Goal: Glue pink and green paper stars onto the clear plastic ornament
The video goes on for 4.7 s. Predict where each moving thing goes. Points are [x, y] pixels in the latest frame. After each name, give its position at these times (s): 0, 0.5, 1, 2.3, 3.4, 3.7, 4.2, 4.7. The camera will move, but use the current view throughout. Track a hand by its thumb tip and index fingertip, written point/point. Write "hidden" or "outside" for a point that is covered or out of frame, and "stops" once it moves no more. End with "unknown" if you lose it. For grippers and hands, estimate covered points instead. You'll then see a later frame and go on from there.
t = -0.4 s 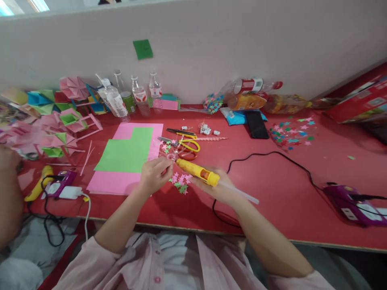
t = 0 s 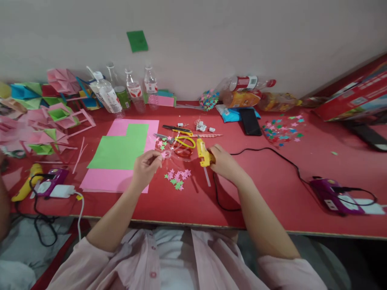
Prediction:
pink paper star: [164, 155] [171, 158] [171, 160] [171, 157] stops
left hand: [160, 158]/[161, 162] [168, 159]/[166, 164] [170, 157]/[168, 164] [167, 158]/[170, 157] [169, 158]/[170, 158] [169, 158]/[170, 158] stops
right hand: [211, 161]/[206, 156] [192, 158]/[189, 156] [176, 161]/[172, 163] [174, 156]/[173, 161] [172, 156]/[172, 155] [172, 156]/[173, 158] stops

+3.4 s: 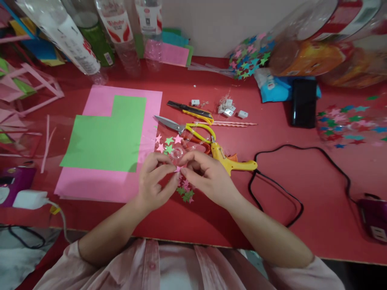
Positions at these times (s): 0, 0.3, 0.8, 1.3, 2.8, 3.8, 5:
pink paper star: [178, 169] [178, 169] [177, 168] [178, 167] [174, 163] [185, 167] [181, 160]
left hand: [177, 171]/[178, 172] [176, 171]/[178, 172] [175, 168]/[177, 171] [174, 167]/[176, 171] [170, 161]/[171, 165] [170, 167]/[163, 157] [164, 167]/[150, 142]
right hand: [182, 169]/[182, 168] [181, 169]/[184, 172] [181, 168]/[180, 173] [181, 168]/[183, 173] [187, 165]/[188, 167] [193, 167]/[188, 160] [210, 168]/[213, 158]

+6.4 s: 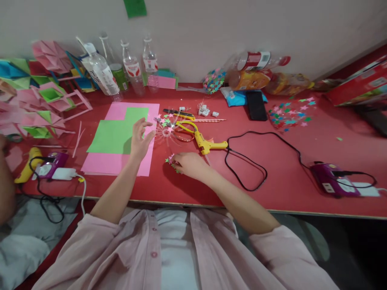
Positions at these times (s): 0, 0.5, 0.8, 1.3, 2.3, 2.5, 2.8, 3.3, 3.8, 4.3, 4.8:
yellow hot glue gun: [207, 144] [207, 144] [207, 144] [207, 144] [204, 134] [198, 141] [196, 145] [196, 145] [197, 145] [197, 145] [194, 148]
green paper star: hidden hidden [177, 146] [178, 146] [166, 130] stops
left hand: [154, 131]/[152, 126] [163, 136]/[154, 150] [174, 145]/[169, 157] [176, 147]/[175, 155] [164, 132]/[165, 140] [162, 133]/[165, 138] [162, 133]/[165, 140] stops
right hand: [175, 162]/[175, 164] [168, 160]/[169, 162] [180, 147]/[176, 147] [195, 143]/[187, 139] [193, 141]/[193, 138] [189, 145]/[189, 147] [186, 148]/[189, 151] [185, 147]/[188, 151] [186, 147]/[190, 153] [186, 147]/[191, 152] [187, 149]/[195, 152]

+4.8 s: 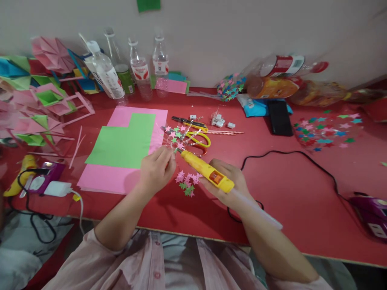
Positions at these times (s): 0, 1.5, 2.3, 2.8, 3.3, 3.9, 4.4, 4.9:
yellow hot glue gun: [208, 171] [220, 166] [227, 155] stops
pink paper star: [180, 146] [180, 146] [182, 151] [181, 154] [179, 153] [179, 154] [178, 153] hidden
green paper star: [175, 151] [192, 166] [190, 152] [187, 154] [188, 153] stops
left hand: [171, 155]/[174, 160] [186, 165]/[187, 174] [183, 152]/[184, 148] [182, 156]/[185, 153] [185, 156]/[186, 153] [184, 154]/[186, 153] [185, 153]/[185, 154] [186, 150]/[184, 153]
right hand: [201, 176]/[210, 180] [199, 163]/[199, 167] [194, 151]/[196, 153] [193, 154]/[192, 157] [193, 152]/[192, 155] [192, 153]/[192, 156] [191, 152]/[190, 156] [191, 152]/[188, 155]

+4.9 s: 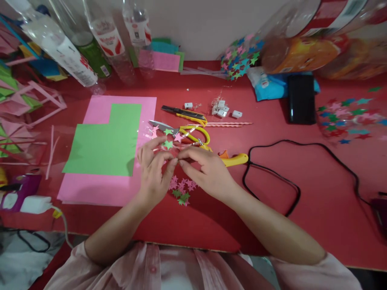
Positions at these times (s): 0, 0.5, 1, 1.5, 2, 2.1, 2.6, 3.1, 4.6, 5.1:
clear plastic ornament with stars: [169, 144] [169, 142] [169, 141] [170, 143] [163, 139] stops
green paper star: [177, 158] [176, 158] [176, 157] [175, 154] hidden hidden hidden [170, 147] hidden hidden
left hand: [175, 158]/[172, 160] [171, 156]/[171, 159] [174, 157]/[172, 160] [171, 158]/[169, 148] [162, 154]/[164, 147] stops
right hand: [182, 160]/[178, 164] [181, 160]/[176, 164] [180, 160]/[177, 163] [181, 155]/[177, 154] [176, 151]/[166, 144] [174, 151]/[166, 145] [172, 153]/[167, 149] [174, 153]/[167, 140] [166, 146]/[174, 152] [168, 146]/[171, 153]

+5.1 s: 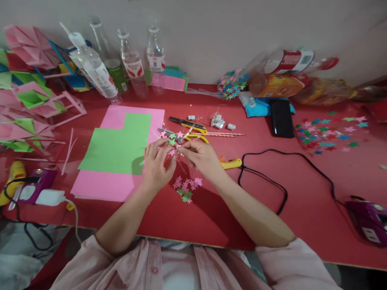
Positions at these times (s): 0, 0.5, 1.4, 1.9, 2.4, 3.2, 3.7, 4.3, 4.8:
clear plastic ornament with stars: [174, 143] [173, 143] [175, 143] [176, 142] [178, 143] [177, 142] [175, 141] [169, 150] [169, 152]
left hand: [173, 155]/[174, 149] [173, 155]/[175, 150] [173, 156]/[175, 149] [174, 156]/[175, 149] [172, 155]/[173, 146] [176, 157]/[175, 144] [170, 152]/[162, 135] [153, 147]/[156, 142] [153, 151]/[156, 140]
right hand: [178, 147]/[180, 154] [186, 154]/[180, 145] [182, 154]/[177, 149] [192, 147]/[187, 138] [199, 141]/[192, 137] [190, 149]/[185, 140] [191, 148]/[188, 138] [184, 166]/[176, 158] [186, 168]/[183, 153]

